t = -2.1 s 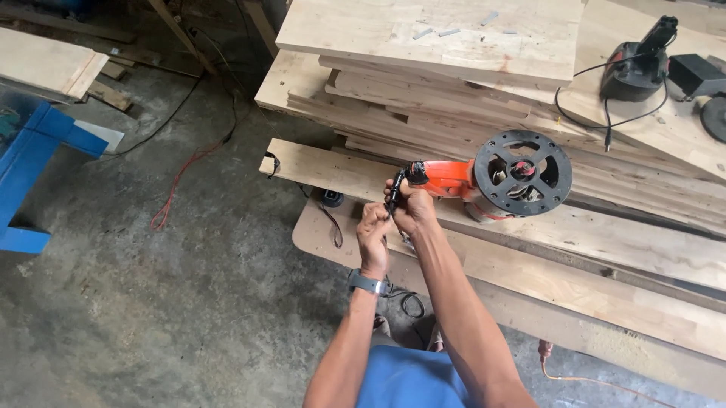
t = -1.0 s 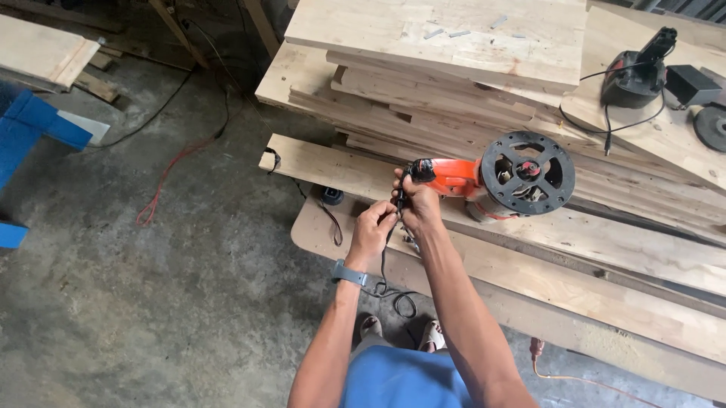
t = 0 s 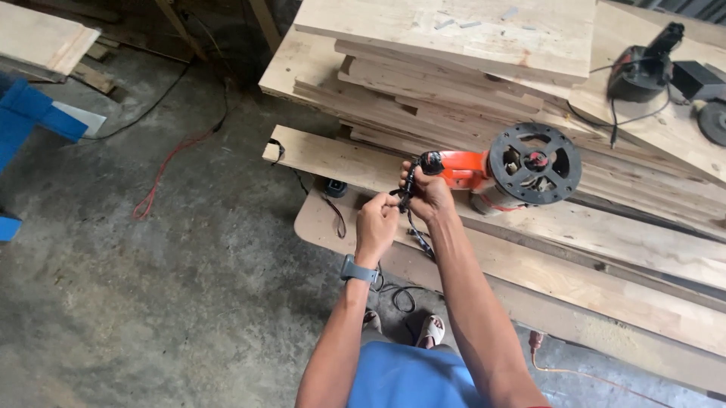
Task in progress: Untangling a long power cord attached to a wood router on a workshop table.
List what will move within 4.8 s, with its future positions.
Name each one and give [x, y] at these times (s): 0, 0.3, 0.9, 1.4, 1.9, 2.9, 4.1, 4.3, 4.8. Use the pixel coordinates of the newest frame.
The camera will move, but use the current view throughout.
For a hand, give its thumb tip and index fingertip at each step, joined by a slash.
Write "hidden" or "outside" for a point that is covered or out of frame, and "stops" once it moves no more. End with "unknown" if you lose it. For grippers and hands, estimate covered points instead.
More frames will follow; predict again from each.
black power cord: [403, 204] [399, 201] [386, 210] [400, 209] [394, 208] [398, 215] [413, 220] stops
strip of black tape: [420, 239] [416, 235] [446, 238] [446, 238] [476, 237] [467, 233] [487, 248] [492, 251] [446, 269]
left hand: [394, 209]/[398, 204] [396, 218]/[403, 214] [378, 213]/[380, 206] [401, 219]/[401, 202] [384, 214]/[394, 224] [401, 201]/[399, 199] [411, 207]/[407, 209] [407, 206]/[407, 209] [403, 202]/[401, 207]
right hand: [415, 167]/[405, 163] [412, 166]/[404, 162] [440, 175]/[393, 183] [408, 206]/[401, 211] [402, 201]/[395, 205] [406, 223]/[387, 228] [420, 223]/[406, 232] [419, 223]/[404, 231] [420, 223]/[415, 227]

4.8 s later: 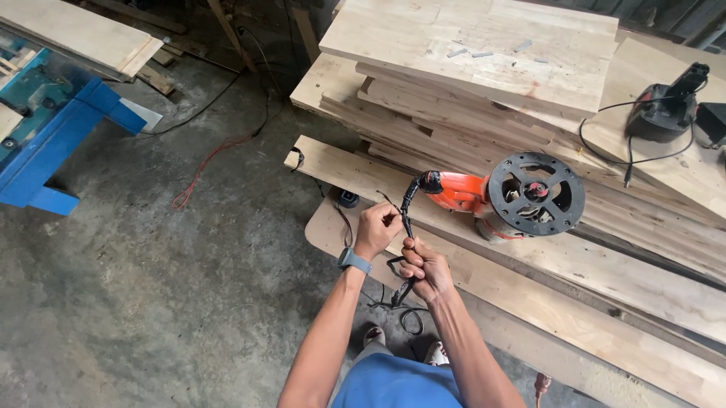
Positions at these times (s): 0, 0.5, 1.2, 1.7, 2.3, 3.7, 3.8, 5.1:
black power cord: [408, 230] [413, 237] [402, 240] [403, 236] [403, 239] [386, 230] stops
strip of black tape: [403, 278] [432, 286] [494, 267] [484, 274] [471, 257] [356, 249] [357, 252] [413, 252]
left hand: [399, 216]/[398, 221] [365, 192]/[381, 202] [397, 236]/[405, 239] [406, 245]/[401, 247] [406, 244]/[399, 240] [375, 237]/[371, 220] stops
right hand: [415, 239]/[409, 242] [420, 247]/[402, 245] [404, 260]/[412, 234] [409, 226]/[406, 231] [405, 236]/[366, 232] [398, 233]/[390, 238] [398, 233]/[390, 239] [400, 238]/[395, 243]

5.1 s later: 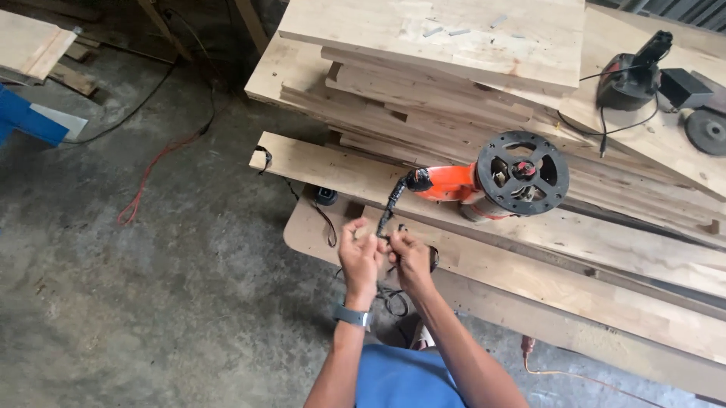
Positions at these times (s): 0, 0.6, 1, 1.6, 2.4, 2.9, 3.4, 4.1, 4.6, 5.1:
black power cord: [381, 228] [373, 224] [370, 223] [378, 221] [369, 226] [369, 213] [365, 215] [375, 218] stops
strip of black tape: [431, 257] [390, 253] [387, 253] [427, 251] [419, 251] [377, 206] [376, 253] [360, 193] [388, 245] [360, 204]
left hand: [372, 236]/[365, 221] [364, 237]/[371, 225] [362, 234]/[382, 230] [366, 233]/[372, 224] [358, 228]/[354, 226] [360, 229]/[377, 227] [353, 213]/[346, 205] [368, 229]/[370, 200] [364, 221]/[365, 202] [374, 233]/[372, 225]
right hand: [392, 233]/[386, 238] [404, 227]/[405, 219] [388, 221]/[384, 223] [373, 233]/[372, 231] [353, 225]/[351, 225] [355, 215]/[368, 194] [375, 221]/[375, 232] [392, 210]/[402, 189] [401, 230]/[397, 238] [353, 177]/[345, 183]

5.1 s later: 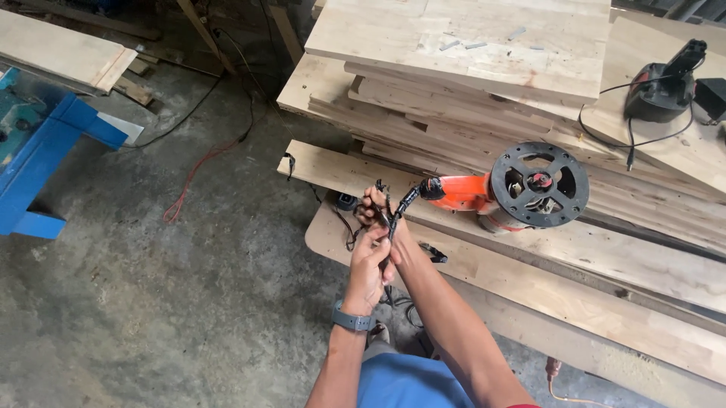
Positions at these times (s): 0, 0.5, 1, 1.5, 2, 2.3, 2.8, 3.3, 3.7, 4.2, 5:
black power cord: [392, 229] [396, 233] [385, 233] [388, 233] [394, 237] [399, 231] [387, 223] [387, 226] [417, 239] [402, 236] [409, 231]
strip of black tape: [378, 211] [388, 219] [415, 242] [424, 258] [412, 251] [423, 264] [408, 248] [412, 245] [424, 259] [428, 255] [399, 278]
left hand: [386, 239]/[386, 231] [390, 246]/[401, 226] [374, 237]/[371, 221] [376, 239]/[375, 228] [388, 249]/[388, 225] [393, 254]/[390, 226] [375, 228]/[387, 233] [373, 222]/[377, 239] [427, 228]/[424, 222] [397, 198]/[397, 208] [403, 230]/[402, 198]
right hand: [372, 185]/[364, 190] [410, 220]/[417, 198] [436, 225]/[432, 241] [381, 222]/[380, 229] [439, 228]/[421, 231] [395, 240]/[397, 215] [419, 216]/[410, 223] [425, 213]/[413, 223] [422, 207]/[420, 214] [451, 228]/[436, 230] [392, 230]/[381, 250]

